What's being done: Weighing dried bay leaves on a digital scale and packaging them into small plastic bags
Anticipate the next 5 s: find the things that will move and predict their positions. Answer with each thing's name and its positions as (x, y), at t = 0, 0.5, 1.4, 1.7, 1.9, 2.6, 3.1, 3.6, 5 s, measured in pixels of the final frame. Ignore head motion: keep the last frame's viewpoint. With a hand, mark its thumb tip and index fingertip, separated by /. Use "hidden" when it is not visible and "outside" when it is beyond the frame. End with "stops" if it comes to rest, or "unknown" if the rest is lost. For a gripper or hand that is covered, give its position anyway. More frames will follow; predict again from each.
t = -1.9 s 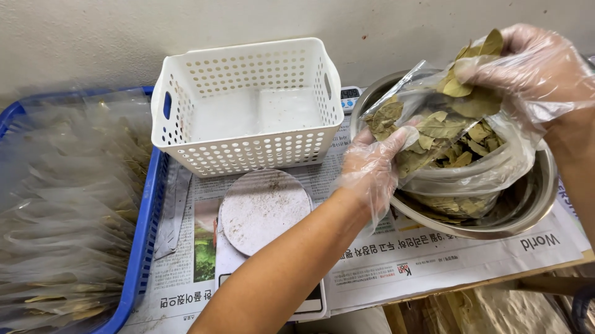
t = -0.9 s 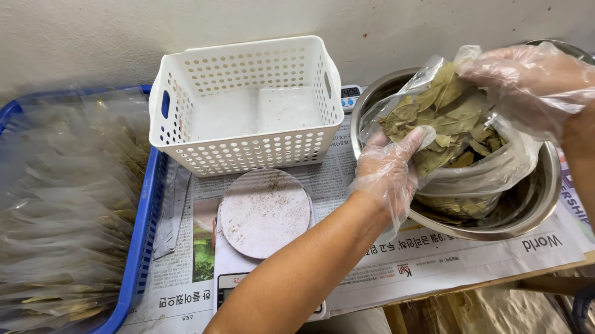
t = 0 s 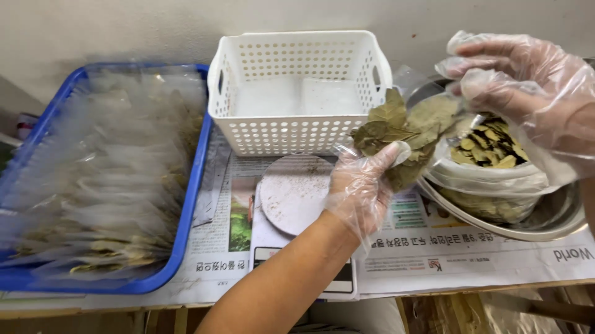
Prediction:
small clear plastic bag: (409, 132) (332, 158) (305, 180) (308, 195) (308, 195) (308, 195) (300, 194) (263, 153) hidden
handful of dried bay leaves: (418, 119) (341, 149) (304, 178) (308, 197) (308, 197) (308, 197) (298, 192) hidden hidden
left hand: (402, 147)/(389, 134) (291, 162)/(264, 129) (241, 153)/(233, 136) (246, 153)/(239, 138) (248, 155)/(241, 138) (291, 183)/(269, 137) (310, 216)/(287, 142) (279, 170)/(262, 149) (271, 183)/(263, 171)
right hand: (465, 97)/(453, 59) (374, 126)/(366, 106) (327, 152)/(340, 139) (346, 153)/(357, 146) (358, 151)/(375, 152) (338, 160)/(357, 159) (352, 178)/(348, 168) (282, 123)/(293, 128) (131, 69)/(139, 77)

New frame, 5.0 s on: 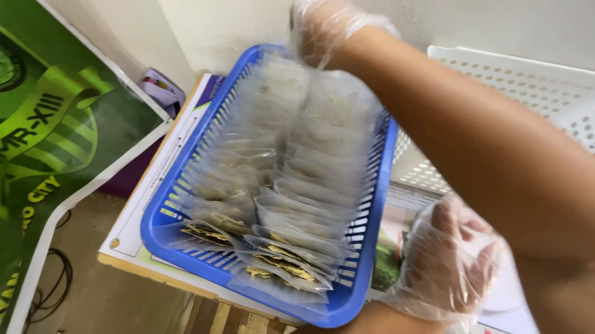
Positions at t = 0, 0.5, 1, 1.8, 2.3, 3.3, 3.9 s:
small clear plastic bag: hidden hidden hidden outside (567, 249) (523, 263) (557, 274)
left hand: (470, 237)/(459, 219) (499, 245)/(487, 200) (495, 235)/(496, 204) (521, 261)/(510, 228) (460, 216)/(446, 203) (509, 267)/(492, 264) (537, 272)/(509, 277)
right hand: (309, 60)/(311, 69) (542, 121)/(532, 106) (487, 137)/(473, 141) (594, 108)/outside outside/(594, 257) (557, 265)/(553, 253) outside

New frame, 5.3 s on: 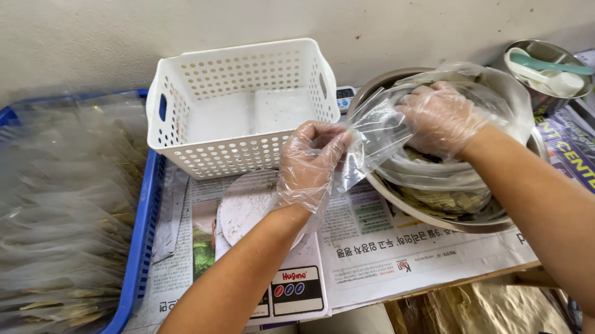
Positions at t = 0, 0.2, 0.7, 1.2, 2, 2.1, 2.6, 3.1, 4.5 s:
small clear plastic bag: (374, 141) (369, 141) (374, 145) (380, 154) (415, 143) (415, 141) (427, 128) stops
handful of dried bay leaves: hidden hidden hidden hidden (489, 79) (492, 72) (468, 79) (475, 75) (427, 128)
left hand: (351, 135)/(343, 136) (347, 136)/(339, 136) (357, 135)/(347, 134) (363, 146)/(351, 136) (397, 139)/(385, 128) (399, 137)/(387, 125) (410, 123)/(392, 114) (407, 122)/(390, 111) (416, 127)/(400, 103)
right hand: (405, 141)/(394, 123) (409, 123)/(400, 128) (435, 150)/(419, 135) (434, 132)/(427, 154) (518, 69)/(515, 57) (522, 61)/(519, 47) (486, 84)/(491, 77) (497, 84)/(507, 71) (462, 117)/(452, 104)

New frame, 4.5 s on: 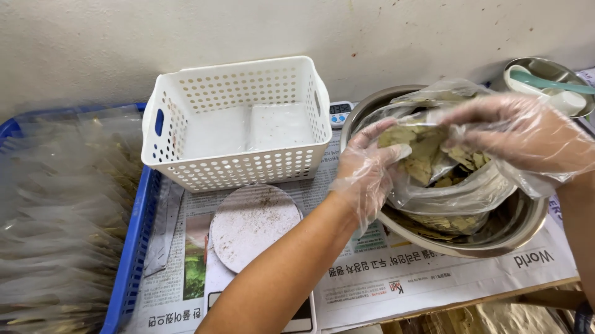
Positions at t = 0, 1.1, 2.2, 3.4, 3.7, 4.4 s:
small clear plastic bag: (420, 148) (261, 209) (334, 181) (380, 144) (372, 145) (397, 140)
handful of dried bay leaves: (418, 148) (259, 209) (334, 184) (380, 149) (372, 150) (390, 143)
left hand: (407, 148)/(392, 122) (288, 229)/(294, 196) (332, 183)/(341, 171) (372, 145)/(374, 138) (366, 145)/(370, 135) (382, 145)/(384, 142)
right hand: (454, 139)/(444, 126) (282, 225)/(264, 224) (420, 160)/(405, 148) (439, 143)/(428, 129) (431, 158)/(418, 144) (449, 61)/(478, 64)

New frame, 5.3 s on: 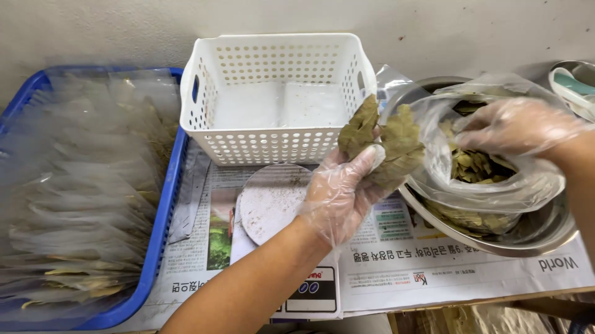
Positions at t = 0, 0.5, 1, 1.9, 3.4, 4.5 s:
small clear plastic bag: (386, 135) (394, 140) (458, 134) (462, 127) (288, 208) (288, 213)
handful of dried bay leaves: (379, 141) (389, 146) (450, 138) (459, 134) (286, 209) (286, 214)
small pinch of bay leaves: (402, 125) (411, 133) (471, 129) hidden hidden hidden
single dried bay leaf: hidden (462, 131) (517, 89) (487, 92) hidden hidden
left hand: (380, 154)/(370, 124) (391, 155)/(383, 127) (442, 147)/(432, 135) (448, 146)/(437, 133) (196, 216)/(193, 192) (281, 256)/(260, 249)
right hand: (454, 138)/(467, 137) (469, 131)/(472, 116) (531, 85)/(551, 57) (490, 71)/(501, 61) (324, 186)/(322, 161) (322, 196)/(323, 181)

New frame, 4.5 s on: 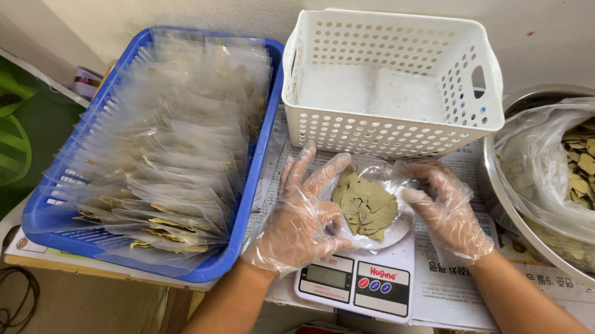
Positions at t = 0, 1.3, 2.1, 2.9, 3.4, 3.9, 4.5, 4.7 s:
small clear plastic bag: (367, 204) (326, 184) (350, 201) (370, 201) (386, 207) (380, 13) (225, 33) (258, 15)
handful of dried bay leaves: (365, 204) (325, 185) (347, 201) (369, 202) (386, 208) (378, 13) (223, 33) (256, 15)
left hand: (354, 245)/(334, 235) (332, 198)/(313, 161) (350, 222)/(341, 170) (357, 239)/(331, 234) (366, 265)/(371, 228) (354, 217)/(352, 181) (366, 214)/(364, 202) (366, 210)/(364, 188)
right hand: (407, 192)/(401, 177) (369, 321)/(362, 288) (377, 212)/(408, 134) (409, 190)/(429, 159) (412, 199)/(423, 198) outside/(426, 40) (256, 21)/(249, 19) outside

